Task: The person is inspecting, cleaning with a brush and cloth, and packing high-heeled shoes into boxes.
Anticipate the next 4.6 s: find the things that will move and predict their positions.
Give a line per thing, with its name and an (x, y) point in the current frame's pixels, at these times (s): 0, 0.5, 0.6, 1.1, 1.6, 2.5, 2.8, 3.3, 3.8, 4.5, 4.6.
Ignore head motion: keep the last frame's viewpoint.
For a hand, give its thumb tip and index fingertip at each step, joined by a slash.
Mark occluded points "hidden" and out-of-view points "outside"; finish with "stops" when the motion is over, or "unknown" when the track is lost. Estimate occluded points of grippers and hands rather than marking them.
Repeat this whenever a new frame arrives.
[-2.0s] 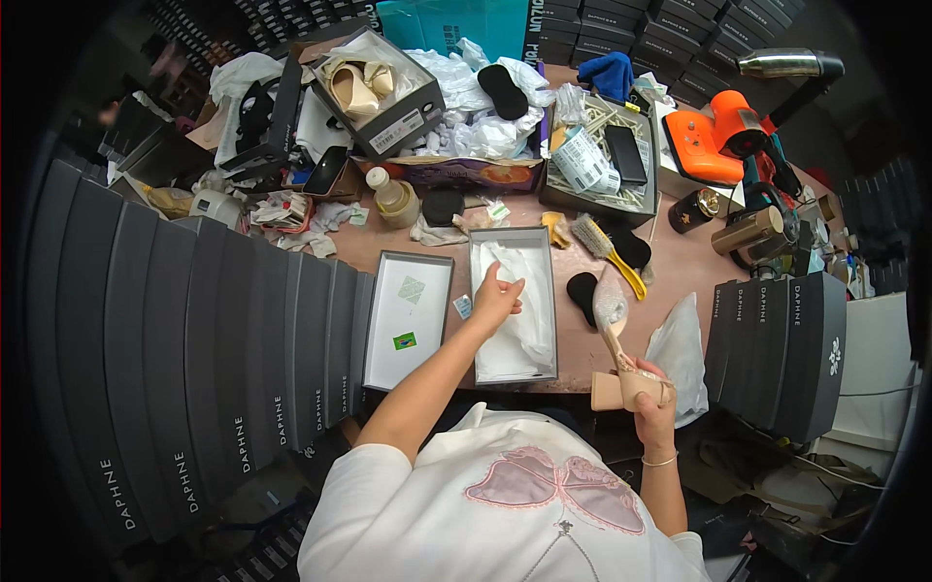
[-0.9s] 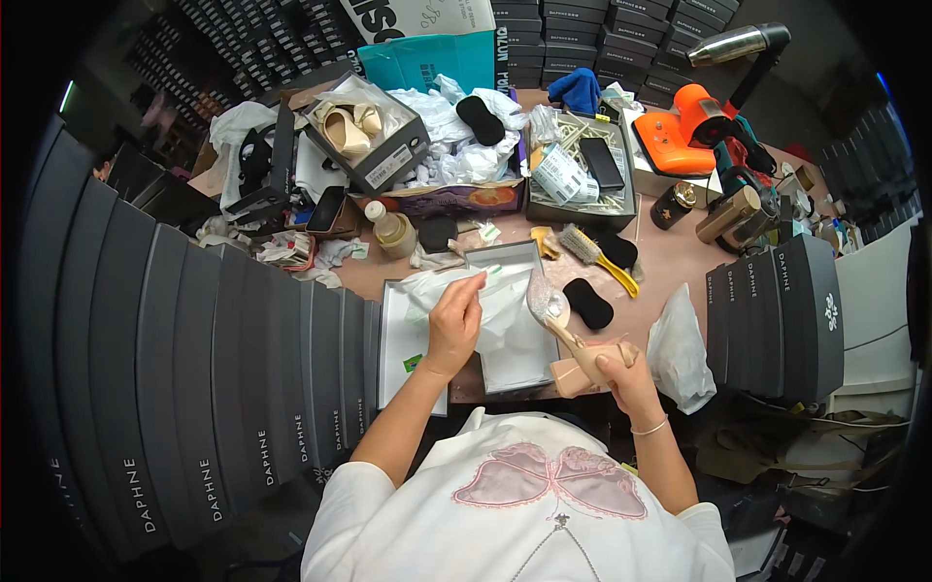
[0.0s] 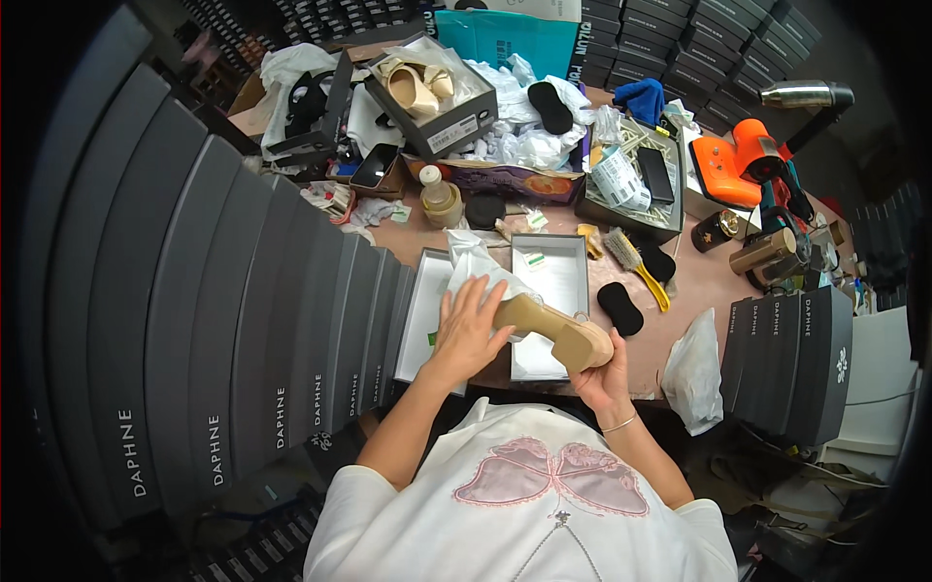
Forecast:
beige high-heeled shoe: (550, 326) (542, 337) (545, 348) (550, 432) (503, 332) (538, 325) (559, 318) (589, 348) (584, 355) (612, 331) (615, 332)
white shoe dust bag: (478, 271) (462, 323) (467, 330) (468, 431) (538, 370) (580, 368) (600, 348) (512, 276) (509, 277) (496, 259) (490, 258)
black oval sponge: (620, 308) (620, 308) (620, 308) (620, 308) (610, 312) (594, 344) (629, 271) (637, 292) stops
left hand: (505, 323)/(499, 284) (492, 295)/(494, 290) (496, 299)/(493, 294) (545, 431)/(566, 428) (484, 317)/(520, 328) (515, 318)/(547, 320) (553, 318)/(568, 304) (539, 351)/(552, 318) (547, 338)/(538, 310) (510, 274)/(487, 261) (501, 282)/(495, 270)
right hand: (616, 328)/(582, 322) (611, 347)/(581, 340) (611, 358)/(582, 353) (589, 358)/(570, 377) (608, 318)/(622, 292) (612, 357)/(605, 342) (632, 274)/(645, 244) (610, 361)/(597, 343) (604, 360)/(591, 342) (666, 325)/(633, 320) (674, 331)/(639, 322)

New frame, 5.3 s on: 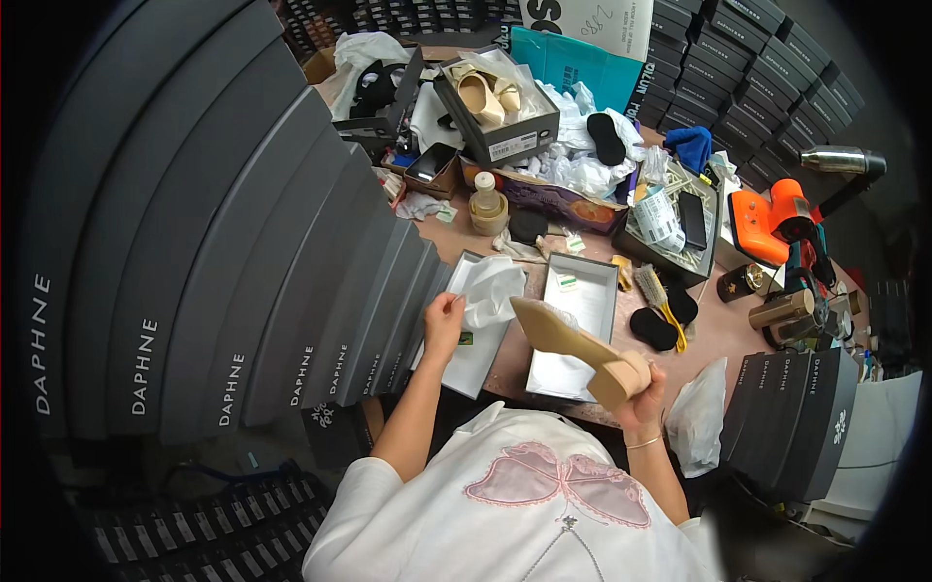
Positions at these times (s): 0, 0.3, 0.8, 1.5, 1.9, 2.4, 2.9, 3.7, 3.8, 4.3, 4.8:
beige high-heeled shoe: (580, 349) (555, 340) (580, 352) hidden hidden hidden hidden hidden hidden hidden hidden
white shoe dust bag: (488, 288) (519, 280) (535, 299) (633, 341) (646, 336) (567, 239) (676, 423) (625, 345) (637, 349) (795, 458) (778, 407)
white ribbed wrapping sheet: (577, 311) (577, 311) (577, 311) (577, 311) (577, 311) (577, 311) (565, 335) (512, 326) (546, 341) (691, 340) (672, 312)
left hand: (462, 299)/(461, 302) (498, 287)/(490, 283) (500, 313)/(501, 297) (625, 407)/(651, 392) (646, 440)/(667, 421) (577, 315)/(539, 272) (580, 344)/(567, 341) (473, 306)/(476, 295) (547, 321)/(555, 309) (801, 412)/(799, 413) (636, 230)/(670, 255)
right hand: (658, 363)/(628, 352) (625, 359)/(597, 343) (640, 362)/(613, 349) (649, 379)/(641, 355) (644, 372)/(638, 342) (632, 378)/(643, 351) (692, 429)/(690, 414) (632, 350)/(619, 338) (649, 356)/(630, 341) (838, 457)/(841, 430) (792, 415)/(773, 384)

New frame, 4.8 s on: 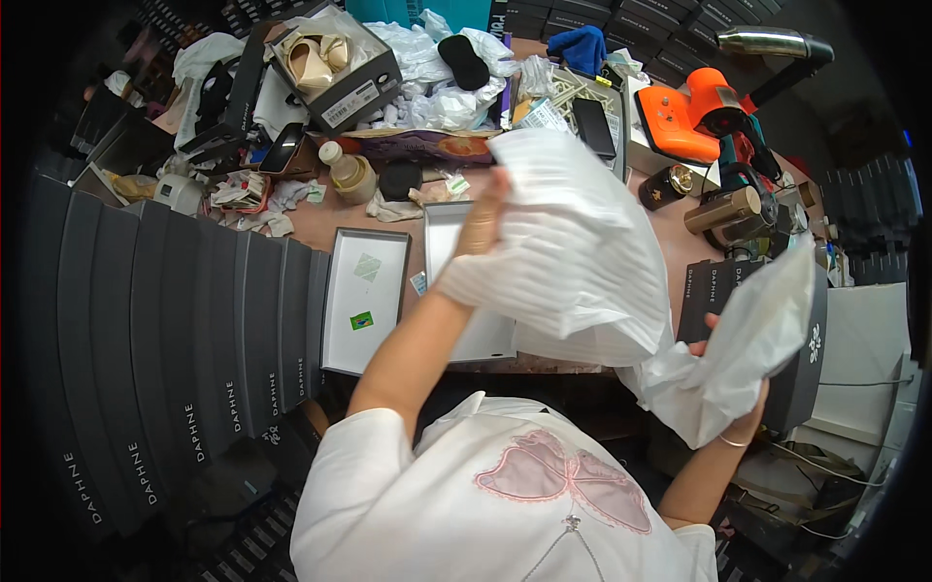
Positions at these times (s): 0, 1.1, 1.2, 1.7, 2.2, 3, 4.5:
white shoe dust bag: (735, 346) (454, 263) (460, 279) hidden hidden hidden hidden
white dust bag containing a beige shoe: (649, 344) (649, 344) (649, 344) (649, 344) (642, 342) (478, 303) (478, 286)
white ribbed wrapping sheet: (571, 250) (459, 289) (480, 284) (492, 285) (519, 282) stops
left hand: (492, 163)/(557, 179) (393, 274)/(385, 247) (433, 285)/(420, 245) (488, 315)/(482, 268) (502, 296)/(511, 279) (464, 337)/(465, 281) (401, 320)/(372, 295)
right hand: (755, 358)/(726, 315) (449, 306)/(461, 293) (447, 309)/(460, 293) (551, 299)/(549, 296) (667, 386)/(678, 366) (559, 407)/(546, 360) (418, 225)/(408, 216)

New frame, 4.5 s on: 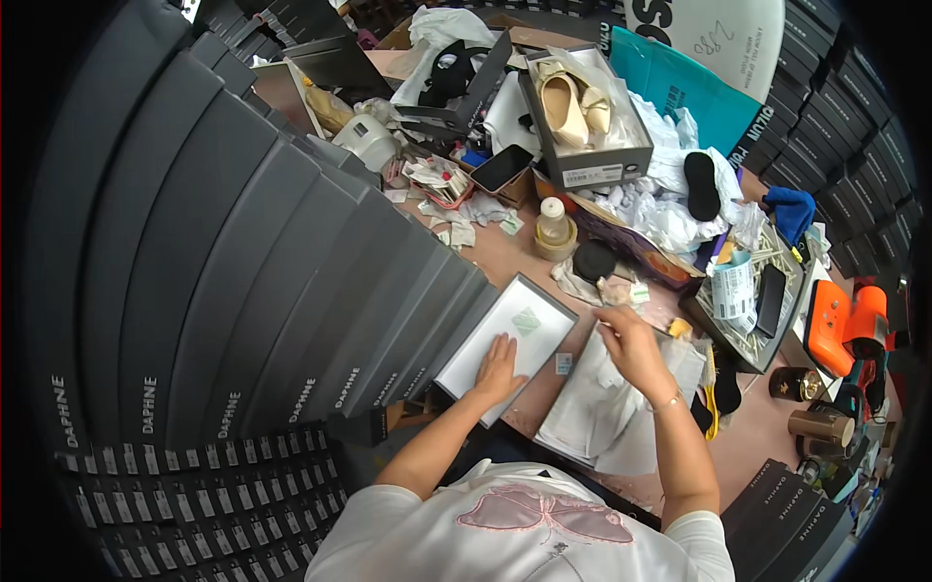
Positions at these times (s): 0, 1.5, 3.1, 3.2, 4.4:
white ribbed wrapping sheet: (629, 407) (629, 407) (607, 386) (606, 386) (614, 386)
gray shoebox lid: (505, 346) (505, 346) (538, 380) (547, 386) (676, 486)
left hand: (523, 377)/(512, 341) (556, 390)/(553, 362) (504, 405)/(515, 395) (510, 406)/(525, 398) (605, 416)/(609, 396)
right hand: (601, 328)/(597, 314) (624, 379)/(626, 374) (586, 396)/(615, 363) (600, 400)/(628, 368) (706, 489)/(692, 468)

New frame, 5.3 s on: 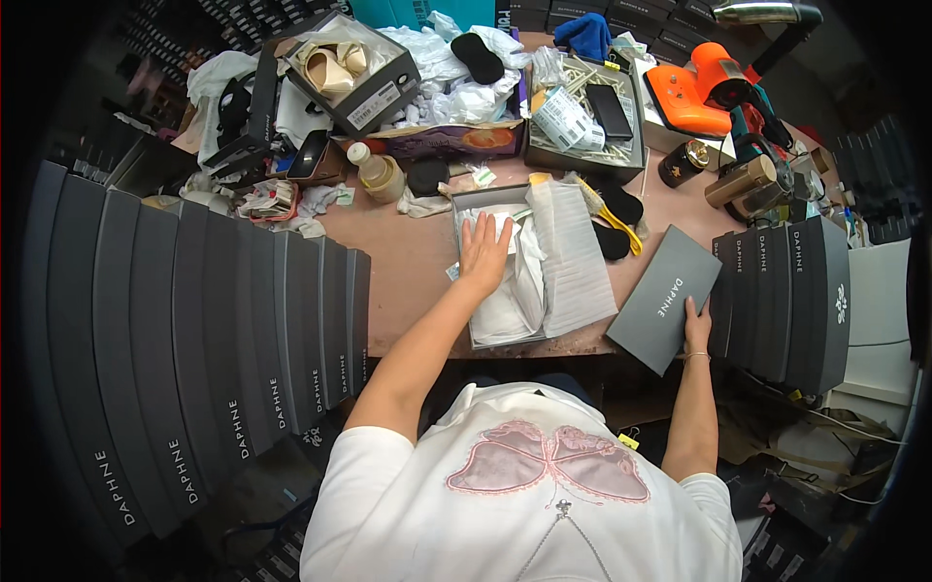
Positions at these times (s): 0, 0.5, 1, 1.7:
white dust bag containing a beige shoe: (521, 269) (505, 244) (513, 234) (489, 282)
left hand: (494, 250)/(505, 222) (487, 286)/(472, 262) (505, 287)/(502, 263) (439, 283)/(468, 275)
right hand: (692, 294)/(700, 289) (514, 282)/(515, 255) (579, 265)/(570, 247) (521, 365)/(526, 344)

